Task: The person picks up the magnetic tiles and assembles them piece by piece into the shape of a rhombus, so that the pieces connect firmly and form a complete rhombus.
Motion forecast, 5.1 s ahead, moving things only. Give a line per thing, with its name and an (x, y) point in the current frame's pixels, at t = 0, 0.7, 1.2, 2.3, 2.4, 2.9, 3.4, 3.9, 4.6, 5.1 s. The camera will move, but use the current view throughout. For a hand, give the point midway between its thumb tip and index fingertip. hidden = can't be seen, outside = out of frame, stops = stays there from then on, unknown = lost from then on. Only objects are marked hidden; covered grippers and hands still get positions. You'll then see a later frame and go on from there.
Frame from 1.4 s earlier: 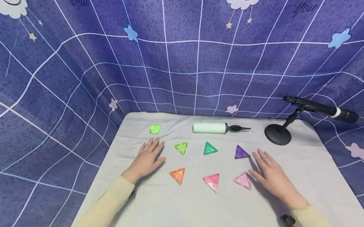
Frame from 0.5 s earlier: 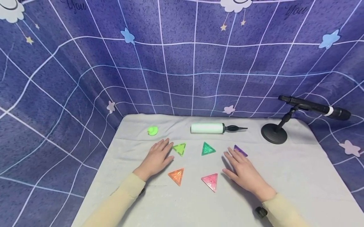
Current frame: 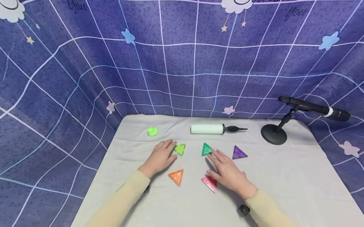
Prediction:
lime green triangular magnetic tile: (180, 149) (180, 149) (180, 150) (177, 150) (176, 150) (173, 152) (172, 153) (172, 154) (173, 154) (175, 154)
orange triangular magnetic tile: (177, 177) (177, 177) (174, 177) (176, 173) (176, 171) (176, 167) (177, 163) (177, 161) stops
left hand: (173, 148) (174, 149) (174, 149) (171, 151) (169, 151) (165, 155) (165, 157) (165, 158) (166, 159) (168, 160)
right hand: (204, 162) (180, 171) (172, 178) (175, 173) (174, 172) (175, 168) (174, 164) stops

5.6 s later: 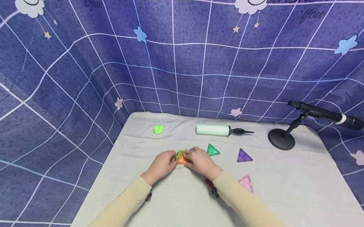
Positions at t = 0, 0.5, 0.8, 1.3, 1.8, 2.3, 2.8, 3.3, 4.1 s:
right hand: (180, 160) (180, 160) (181, 161) (184, 159) (207, 150) (213, 152) stops

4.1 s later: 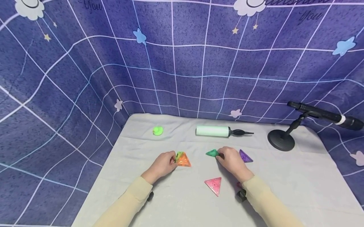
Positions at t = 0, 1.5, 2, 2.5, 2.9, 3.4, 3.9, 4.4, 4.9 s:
teal green triangular magnetic tile: (213, 153) (203, 156) (197, 157) (193, 157) (190, 156) (188, 157) (187, 156) stops
right hand: (213, 156) (203, 163) (198, 164) (191, 164) (188, 163) (186, 164) stops

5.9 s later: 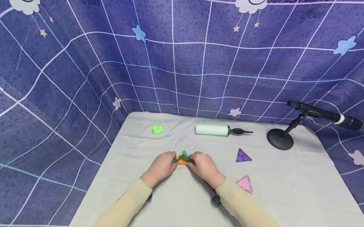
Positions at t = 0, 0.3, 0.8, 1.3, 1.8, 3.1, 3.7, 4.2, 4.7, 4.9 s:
red triangular magnetic tile: (209, 185) (209, 185) (209, 185) (209, 185) (209, 185) (214, 185) (214, 182) (210, 175) (209, 169) (209, 168)
purple triangular magnetic tile: (242, 156) (242, 156) (242, 156) (242, 156) (242, 157) (242, 156) (241, 157) (238, 159) (233, 161) (231, 161)
left hand: (172, 163) (172, 164) (173, 167) (189, 177) (202, 181) (205, 182) (203, 181) (200, 177) (198, 173) (198, 172)
right hand: (184, 163) (188, 160) (203, 157) (222, 154) (233, 157) (235, 157) (235, 158) (231, 157) (227, 159) (224, 160)

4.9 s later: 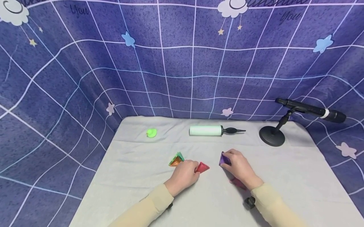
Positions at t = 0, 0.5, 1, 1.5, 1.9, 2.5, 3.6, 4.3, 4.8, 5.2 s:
purple triangular magnetic tile: (225, 160) (218, 162) (213, 164) (211, 165) stops
right hand: (218, 159) (211, 161) (207, 163) (205, 164) (202, 164) (201, 165) (202, 164) (202, 164) (212, 168) (222, 174)

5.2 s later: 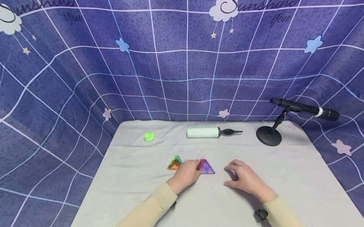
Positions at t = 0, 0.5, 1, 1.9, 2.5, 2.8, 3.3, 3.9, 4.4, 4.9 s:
light pink triangular magnetic tile: (238, 180) (237, 182) (238, 182) (235, 177) (233, 175) (231, 174) (226, 172) (220, 169) (216, 167) (214, 166)
right hand: (220, 176) (231, 180) (236, 181) (233, 176) (233, 176) (232, 178) (226, 177) (220, 176) (215, 174) (211, 172)

